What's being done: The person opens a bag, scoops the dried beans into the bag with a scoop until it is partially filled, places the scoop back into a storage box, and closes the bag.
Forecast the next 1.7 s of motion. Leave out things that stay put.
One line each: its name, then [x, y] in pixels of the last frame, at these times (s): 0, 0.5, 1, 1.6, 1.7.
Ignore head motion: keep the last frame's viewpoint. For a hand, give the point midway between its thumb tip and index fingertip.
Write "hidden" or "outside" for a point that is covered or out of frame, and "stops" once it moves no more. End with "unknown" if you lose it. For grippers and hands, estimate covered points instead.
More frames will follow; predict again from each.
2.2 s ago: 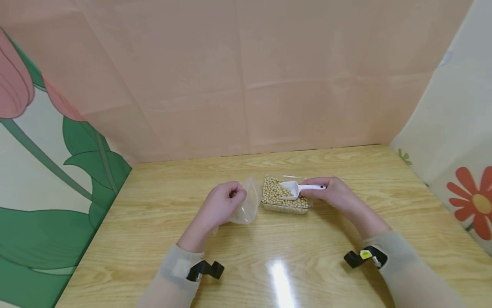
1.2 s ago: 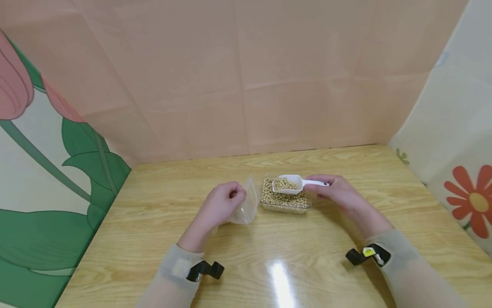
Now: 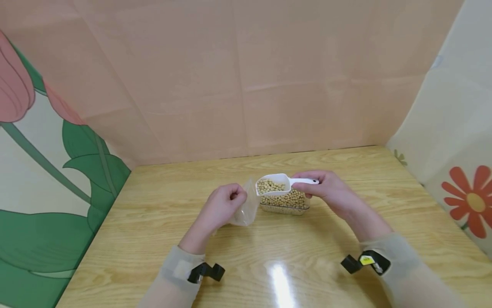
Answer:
white plastic scoop: [279, 184] [272, 187] [271, 188] stops
right hand: [302, 184] [295, 186] [291, 185] [287, 187] [287, 188]

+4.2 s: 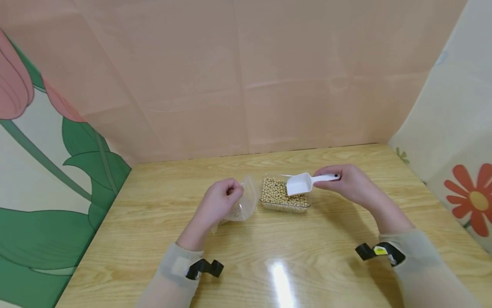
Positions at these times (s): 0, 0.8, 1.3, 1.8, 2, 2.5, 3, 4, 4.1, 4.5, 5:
white plastic scoop: [304, 183] [296, 188] [293, 190] [290, 191] [289, 191] [289, 191] [289, 188] [290, 185] stops
right hand: [323, 181] [313, 188] [310, 189] [305, 190] [305, 190] [305, 190] [307, 189] [310, 186] stops

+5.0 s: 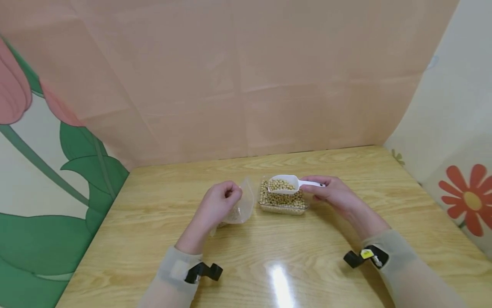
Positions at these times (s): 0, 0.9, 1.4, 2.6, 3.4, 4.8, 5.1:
white plastic scoop: [289, 184] [281, 182] [271, 186] [265, 186] [274, 178] [302, 185] [302, 186]
right hand: [310, 185] [303, 184] [292, 186] [282, 183] [296, 175] [323, 183] [321, 184]

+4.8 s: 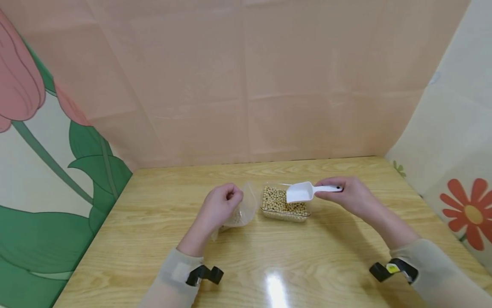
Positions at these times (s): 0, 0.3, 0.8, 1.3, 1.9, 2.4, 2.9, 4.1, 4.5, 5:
white plastic scoop: [304, 192] [304, 193] [304, 192] [303, 193] [297, 197] [292, 198] [289, 199] [292, 193] [293, 187] [283, 185]
right hand: [325, 190] [323, 191] [323, 191] [320, 192] [313, 196] [309, 197] [304, 198] [311, 195] [314, 189] [305, 187]

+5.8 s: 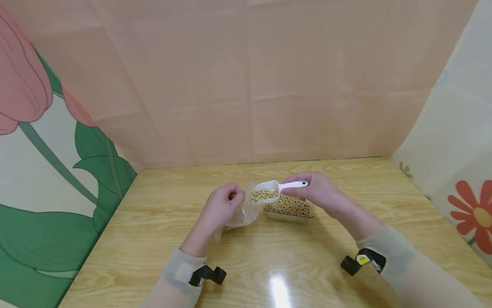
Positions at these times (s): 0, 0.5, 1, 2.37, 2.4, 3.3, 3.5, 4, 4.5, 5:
white plastic scoop: [271, 191] [270, 191] [269, 191] [305, 189] [306, 190] [307, 196] [304, 198] [296, 202] [292, 202] [290, 200]
right hand: [292, 189] [289, 188] [288, 189] [326, 187] [326, 188] [323, 193] [320, 195] [311, 201] stops

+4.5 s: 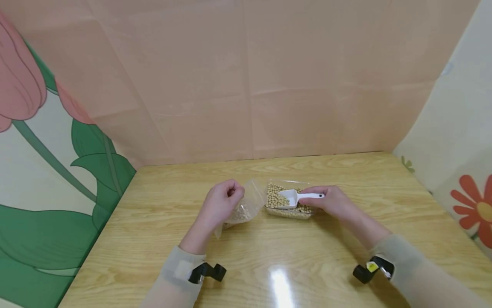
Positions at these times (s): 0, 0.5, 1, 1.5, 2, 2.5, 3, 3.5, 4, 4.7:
white plastic scoop: [292, 198] [291, 196] [291, 194] [295, 191] [297, 188] [295, 184] [280, 186] [269, 188] stops
right hand: [308, 198] [308, 197] [310, 197] [314, 195] [318, 191] [317, 186] [302, 187] [290, 187] stops

